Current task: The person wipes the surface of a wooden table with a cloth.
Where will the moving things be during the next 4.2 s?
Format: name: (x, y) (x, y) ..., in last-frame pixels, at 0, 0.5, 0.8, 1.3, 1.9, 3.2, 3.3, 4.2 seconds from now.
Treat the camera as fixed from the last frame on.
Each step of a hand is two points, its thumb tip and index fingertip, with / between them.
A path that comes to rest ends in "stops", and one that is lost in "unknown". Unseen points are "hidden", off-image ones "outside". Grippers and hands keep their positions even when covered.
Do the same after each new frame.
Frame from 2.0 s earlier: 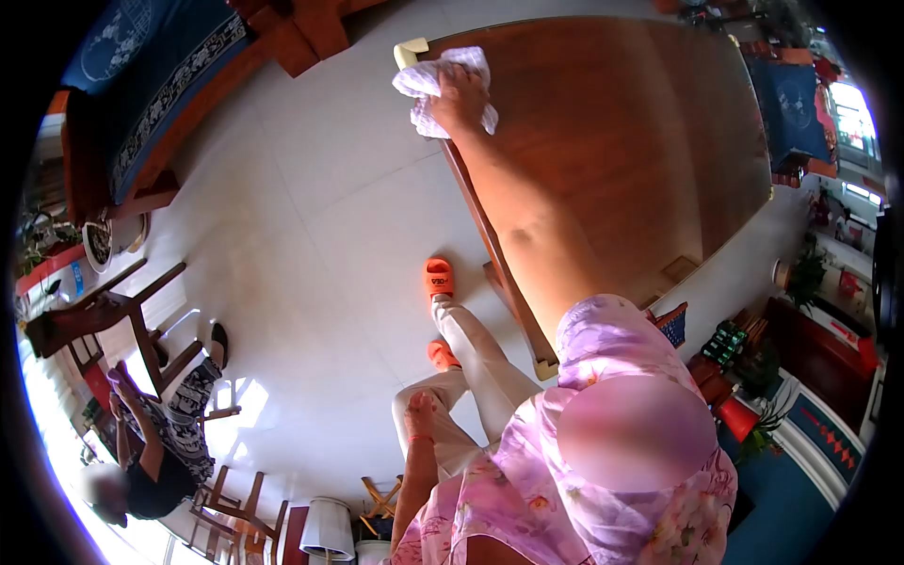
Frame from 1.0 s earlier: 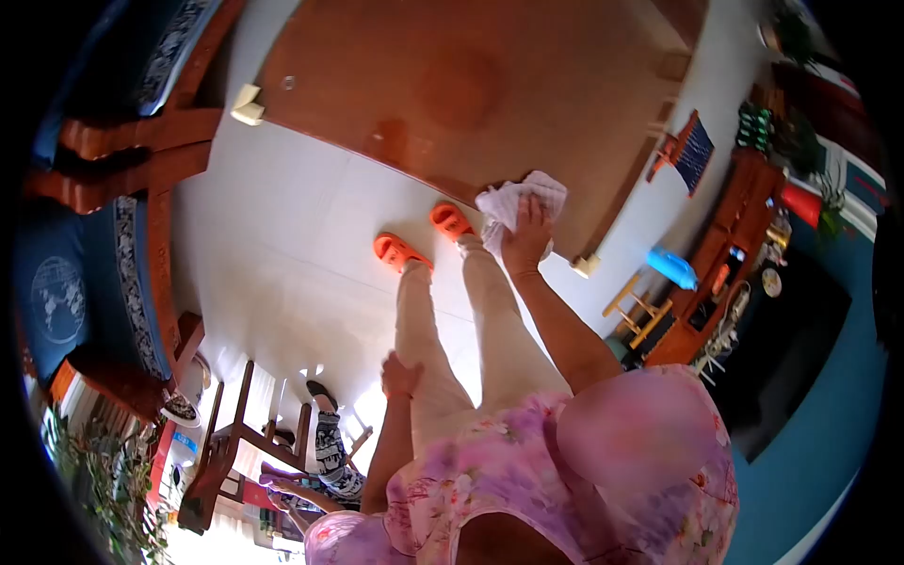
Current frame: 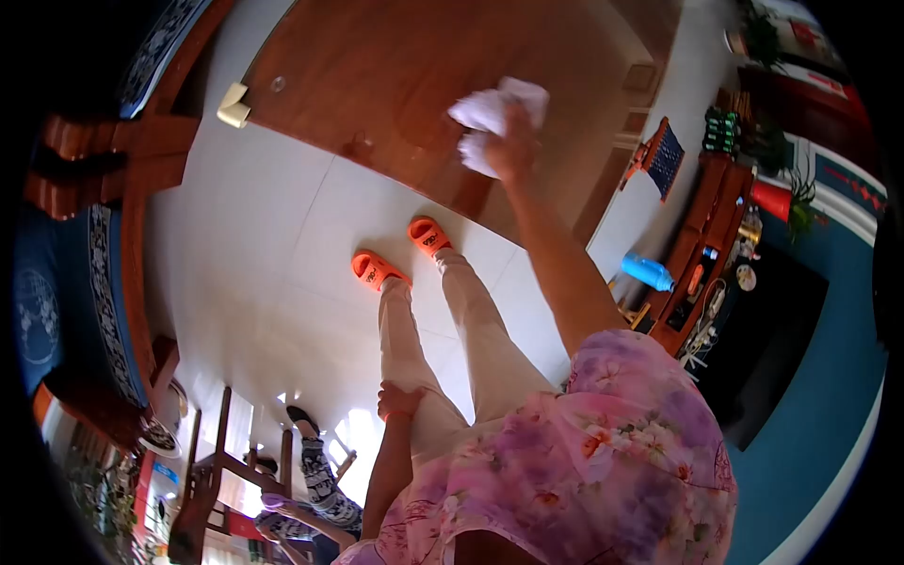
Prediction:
white cleaning cloth: (499, 123) (522, 171) (447, 172) (599, 181) (520, 80) (606, 196) (604, 198) (430, 17)
left hand: (424, 391)/(384, 387) (326, 295)/(308, 292) (348, 143)/(328, 129) (351, 148)/(321, 151) (350, 150)/(317, 151) (353, 149)/(318, 149) (353, 150)/(317, 149) (229, 103)/(208, 95)
right hand: (493, 130)/(507, 103) (520, 171)/(533, 161) (433, 188)/(447, 160) (594, 173)/(611, 174) (506, 83)/(516, 64) (608, 195)/(623, 203) (604, 194)/(620, 200) (414, 15)/outside

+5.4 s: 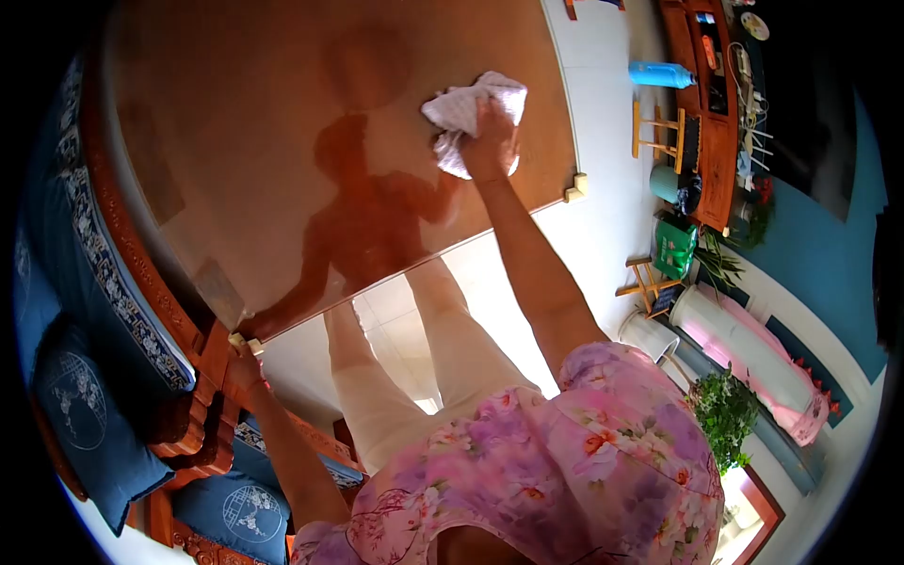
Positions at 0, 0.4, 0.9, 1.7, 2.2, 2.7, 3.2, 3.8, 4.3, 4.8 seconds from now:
white cleaning cloth: (476, 120) (565, 132) (454, 187) (237, 314) (436, 217) (553, 172) (525, 188) (326, 287) (344, 289) (515, 205)
right hand: (466, 130)/(476, 97) (563, 135)/(582, 123) (439, 200)/(458, 169) (239, 331)/(225, 321) (428, 237)/(438, 204) (544, 176)/(565, 155) (513, 197)/(536, 175) (316, 301)/(326, 272) (335, 296)/(357, 277) (505, 205)/(528, 186)

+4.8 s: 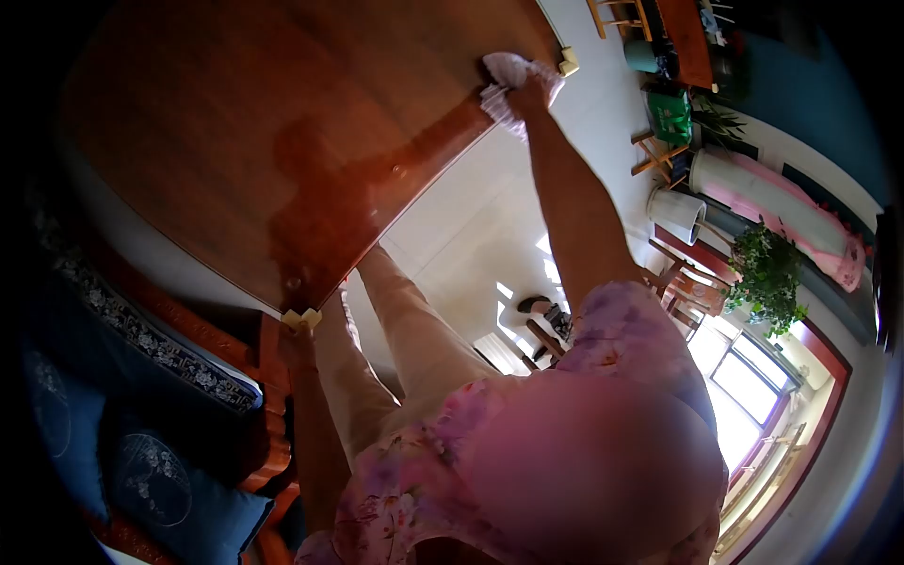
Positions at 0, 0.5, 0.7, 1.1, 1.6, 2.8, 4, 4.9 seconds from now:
white cleaning cloth: (517, 89) (452, 158) (383, 227) (368, 248) (483, 125) (391, 219) (237, 259) (297, 226)
left hand: (304, 321)/(293, 320) (304, 320)/(293, 322) (304, 318)/(291, 318) (304, 319)/(292, 319) (302, 322)/(292, 320) (300, 335)/(282, 329) (245, 371)/(237, 364) (160, 352)/(160, 350)
right hand: (508, 91)/(523, 70) (441, 169)/(459, 140) (377, 244)/(390, 210) (352, 264)/(380, 231) (485, 117)/(509, 119) (390, 207)/(408, 212) (241, 284)/(222, 264) (277, 222)/(311, 199)

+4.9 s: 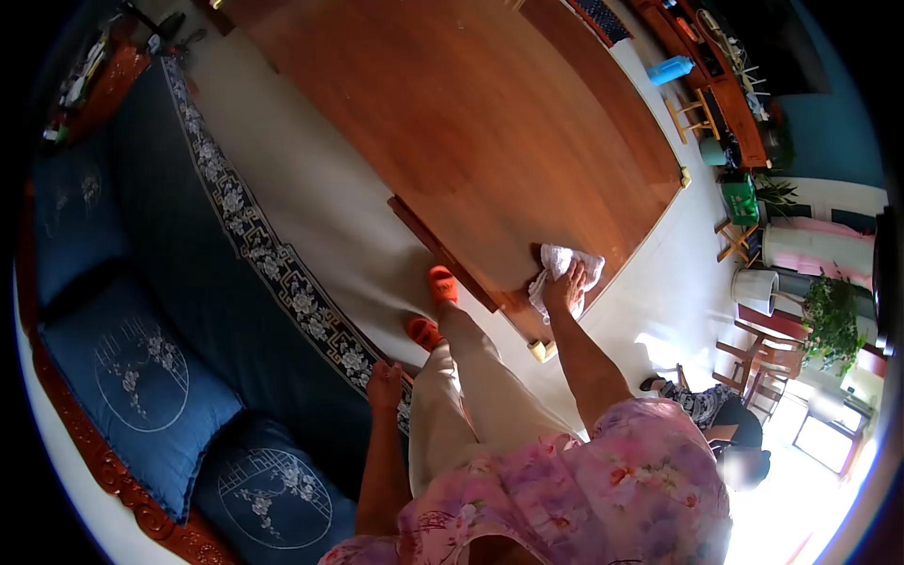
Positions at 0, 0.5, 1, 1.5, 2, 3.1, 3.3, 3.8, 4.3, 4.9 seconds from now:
white cleaning cloth: (564, 277) (566, 276) (585, 263) (597, 260) (598, 273) (514, 235) (521, 225) (490, 118) (345, 36) (445, 169)
left hand: (398, 364)/(388, 365) (390, 251)/(382, 250) (385, 219)/(381, 219) (388, 236)/(384, 234) (347, 220)/(349, 214) (296, 58)/(305, 56) (292, 3)/(305, 1) (245, 7)/(259, 1) (260, 2)/outside (331, 75)/(340, 76)
right hand: (549, 273)/(575, 261) (549, 275)/(575, 261) (585, 249)/(595, 252) (603, 246)/(615, 245) (600, 261)/(606, 270) (510, 217)/(528, 225) (518, 206)/(537, 219) (484, 100)/(500, 105) (325, 38)/(344, 24) (432, 161)/(454, 155)

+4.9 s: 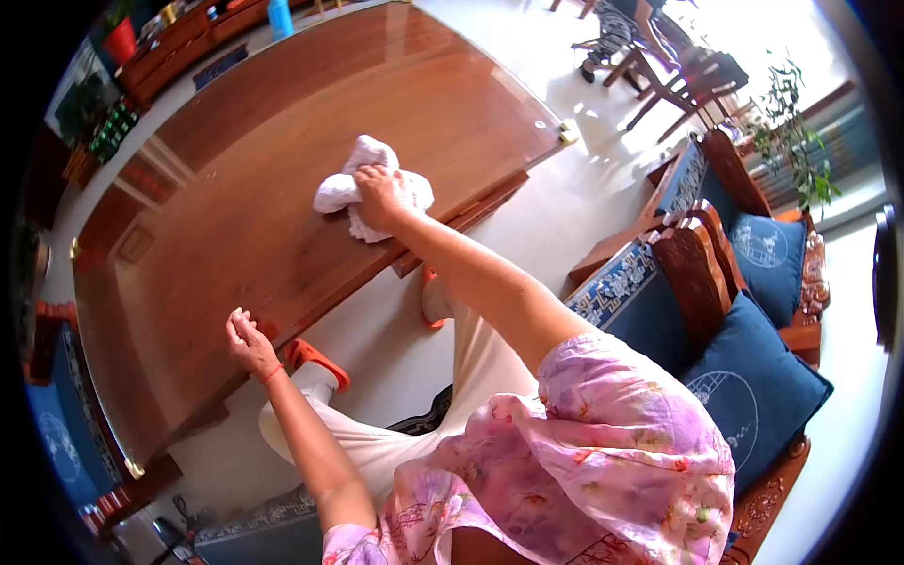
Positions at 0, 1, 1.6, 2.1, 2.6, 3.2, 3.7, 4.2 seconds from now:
white cleaning cloth: (373, 189) (533, 111) (475, 168) (476, 136) (294, 168) (299, 280) (505, 128) (347, 179)
right hand: (361, 202)/(359, 178) (521, 106)/(533, 96) (460, 183)/(459, 157) (462, 132)/(481, 124) (286, 182)/(276, 162) (306, 305)/(272, 290) (491, 127)/(500, 120) (343, 192)/(327, 176)

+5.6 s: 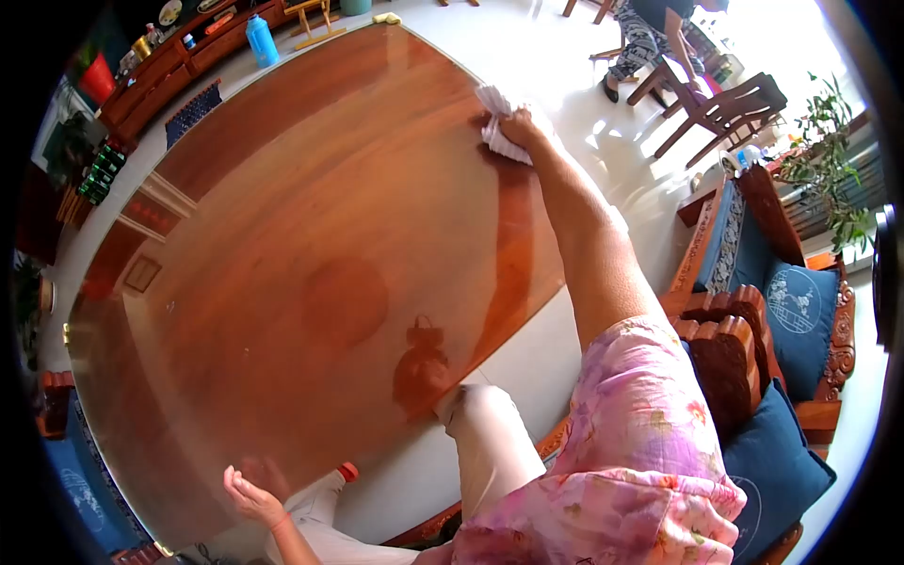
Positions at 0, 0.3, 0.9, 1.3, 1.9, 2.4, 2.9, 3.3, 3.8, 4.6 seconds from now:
white cleaning cloth: (506, 123) (555, 170) (579, 243) (501, 286) (349, 385) (555, 203) (399, 352) (494, 265) (565, 200) (328, 443)
left hand: (234, 479)/(229, 468) (234, 474)/(227, 463) (235, 470)/(230, 461) (237, 467)/(232, 460) (234, 464)/(229, 457) (233, 468)/(228, 462) (233, 463)/(228, 457) (231, 465)/(226, 458) (235, 473)/(231, 467) (284, 537)/(282, 532)
right hand: (498, 113)/(510, 111) (541, 162)/(559, 151) (560, 243)/(579, 225) (488, 295)/(494, 276) (339, 401)/(331, 379) (550, 205)/(558, 191) (396, 367)/(391, 351) (485, 273)/(487, 255) (546, 201)/(553, 181) (336, 464)/(315, 439)

